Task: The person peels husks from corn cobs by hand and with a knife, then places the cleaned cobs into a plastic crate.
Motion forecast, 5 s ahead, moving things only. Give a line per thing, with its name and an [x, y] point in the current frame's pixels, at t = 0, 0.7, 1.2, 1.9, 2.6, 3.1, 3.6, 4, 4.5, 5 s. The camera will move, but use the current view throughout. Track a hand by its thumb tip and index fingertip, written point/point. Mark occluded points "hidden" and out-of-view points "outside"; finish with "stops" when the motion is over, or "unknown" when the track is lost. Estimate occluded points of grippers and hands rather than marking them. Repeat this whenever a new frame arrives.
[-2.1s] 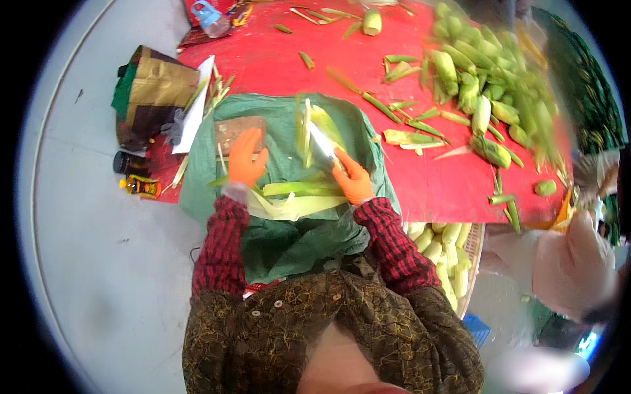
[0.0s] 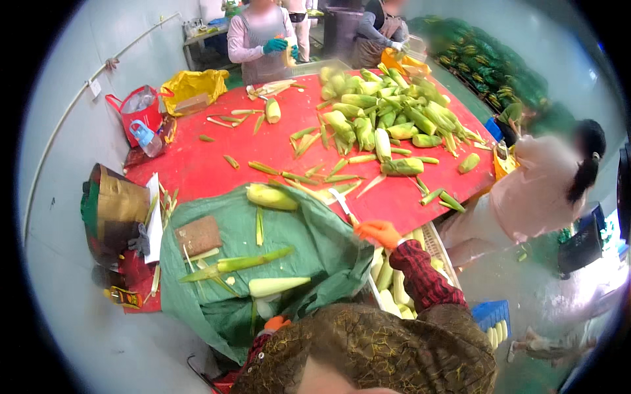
ear of corn: [402, 166] [409, 171] [332, 172] [248, 267] [257, 291] [244, 282] [217, 285] [245, 288] [258, 290] [256, 288]
left hand: [293, 321]/[288, 319] [276, 328]/[271, 326] [287, 232]/[267, 206] [271, 265]/[225, 249] [245, 275]/[238, 257] [212, 262]/[228, 247] [184, 269]/[195, 258] [222, 267]/[225, 257] [221, 270]/[240, 262] [224, 272]/[237, 263]
right hand: [362, 227]/[358, 229] [388, 178]/[390, 164] [333, 180]/[332, 162] [261, 244]/[267, 246] [254, 267]/[259, 270] [246, 270]/[249, 274] [252, 273]/[253, 265] [255, 273]/[254, 268] [266, 267]/[266, 270] [254, 284]/[267, 265]

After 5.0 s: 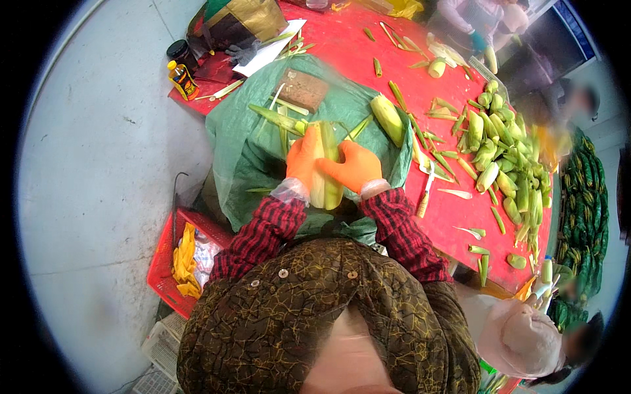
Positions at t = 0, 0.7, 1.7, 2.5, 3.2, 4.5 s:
ear of corn: [324, 165] [322, 173] [270, 137] [398, 172] [412, 199] [384, 306]
left hand: [307, 130]/[320, 135] [297, 132]/[331, 133] [259, 119]/[263, 107] [404, 194]/[415, 146] [446, 180]/[445, 178] [364, 161]/[366, 169]
right hand: [323, 162]/[344, 160] [351, 154]/[345, 154] [321, 169]/[337, 140] [368, 192]/[378, 165] [416, 217]/[402, 182] [374, 307]/[375, 315]

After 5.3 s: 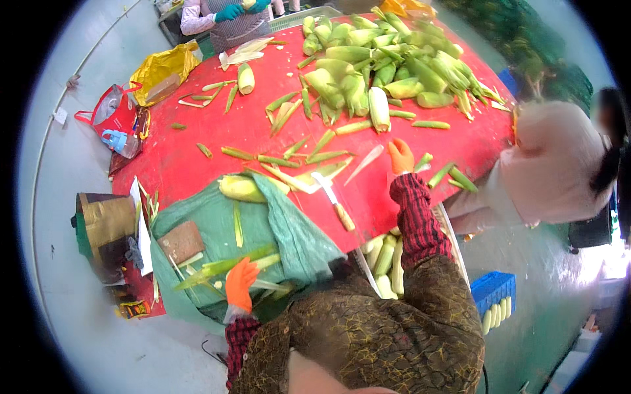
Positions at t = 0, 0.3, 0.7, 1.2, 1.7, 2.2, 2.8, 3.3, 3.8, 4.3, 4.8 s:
ear of corn: [355, 94] [355, 94] [351, 93] [301, 185] [213, 287] [207, 303] [211, 298] [226, 306] [191, 314] [217, 310] [220, 297]
left hand: [240, 267]/[247, 261] [239, 278]/[246, 273] [250, 278]/[256, 275] [271, 245]/[251, 215] [228, 283]/[206, 264] [235, 290]/[201, 279] [241, 284]/[202, 279] [217, 286]/[223, 265] [182, 312]/[182, 290] [208, 307]/[201, 287] [208, 296]/[205, 278]
right hand: [389, 143]/[392, 139] [364, 111]/[371, 109] [347, 116]/[365, 104] [333, 190]/[320, 194] [234, 270]/[231, 261] [211, 276]/[222, 275] [216, 268]/[224, 273] [226, 265]/[227, 271] [265, 228]/[262, 237] [229, 287]/[222, 278] [241, 265]/[232, 262]

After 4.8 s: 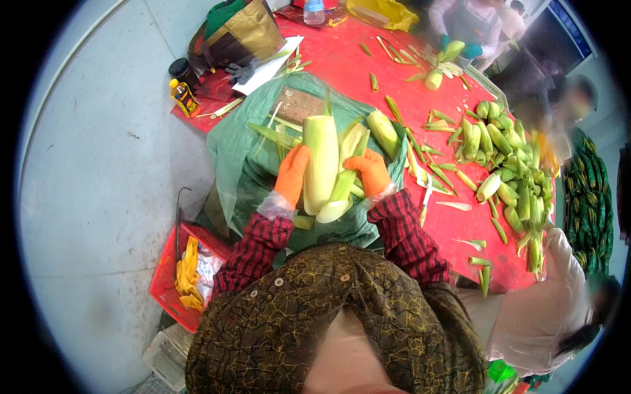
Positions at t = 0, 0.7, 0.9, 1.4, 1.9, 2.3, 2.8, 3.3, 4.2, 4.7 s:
ear of corn: [319, 164] [258, 142] [294, 151] [302, 163] [307, 169] [293, 171] [270, 150] [283, 150] [346, 185] [324, 190]
left hand: [310, 153]/[311, 143] [228, 133]/[239, 125] [305, 147]/[285, 126] [297, 154]/[294, 142] [288, 148]/[306, 145] [263, 150]/[300, 139] [235, 142]/[257, 126] [253, 128]/[280, 122] [346, 211]/[347, 157] [333, 200]/[330, 166]
right hand: [347, 166]/[343, 158] [379, 171]/[376, 164] [339, 152]/[346, 140] [376, 122]/[353, 126] [324, 163]/[329, 147] [349, 147]/[341, 145] [298, 177]/[309, 144] [314, 199]/[307, 189] [342, 192]/[343, 181] [407, 207]/[417, 209]

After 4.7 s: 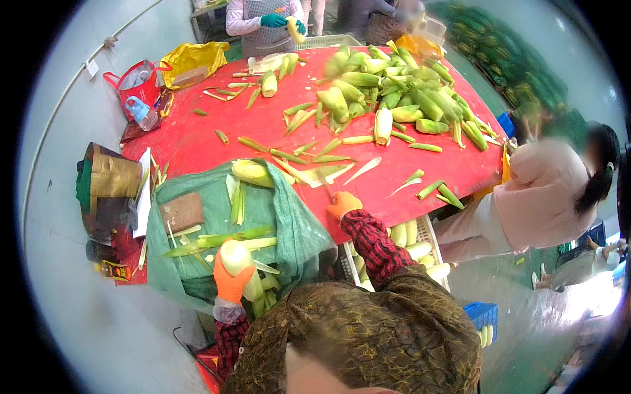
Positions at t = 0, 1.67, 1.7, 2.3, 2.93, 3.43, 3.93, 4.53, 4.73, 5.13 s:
knife with wooden handle: [331, 194] [278, 271] [280, 270] [299, 252] [295, 250] [322, 175] [321, 181] [319, 187] stops
ear of corn: [240, 266] [266, 272] [268, 271] [285, 256] [285, 252] [249, 242] [294, 215] [336, 232] [347, 233] [310, 223]
left hand: [251, 268]/[229, 244] [281, 283]/[268, 260] [282, 282]/[269, 259] [295, 270]/[283, 250] [296, 266]/[288, 248] [270, 256]/[249, 225] [284, 260]/[273, 222] [280, 270]/[273, 245] [299, 268]/[296, 242] [315, 233]/[312, 217]
right hand: [327, 208]/[338, 200] [288, 261]/[270, 256] [288, 260]/[270, 255] [302, 249]/[287, 241] [301, 243]/[289, 235] [324, 189]/[331, 176] [310, 199]/[279, 196] [328, 252]/[345, 215] [336, 253]/[361, 221] [318, 255]/[327, 213]

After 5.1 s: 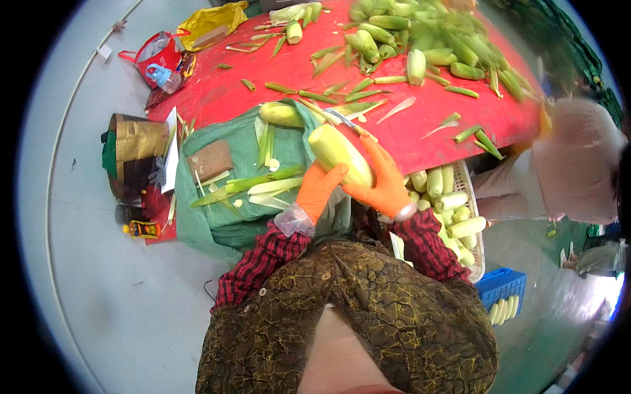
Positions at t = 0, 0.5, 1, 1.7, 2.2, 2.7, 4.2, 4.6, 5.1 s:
ear of corn: [340, 157] [338, 158] [362, 160] [436, 233] [420, 191] hidden hidden hidden hidden
ear of corn: [366, 46] [366, 46] [366, 46] [366, 46] [366, 46] [366, 46] [281, 134] [244, 189] [246, 217]
left hand: [345, 167]/[343, 151] [325, 163]/[328, 137] [317, 160]/[325, 150] [256, 230]/[254, 224] [252, 232]/[248, 226] [235, 229]/[231, 225] [298, 141]/[268, 100] [223, 182]/[242, 171] [224, 219]/[235, 206]
right hand: [348, 190]/[357, 145] [334, 183]/[342, 145] [372, 152]/[360, 141] [442, 222]/[443, 220] [443, 189]/[446, 193] [427, 89]/[428, 88] [292, 108]/[286, 113] [264, 209]/[238, 189] [237, 228]/[220, 219]

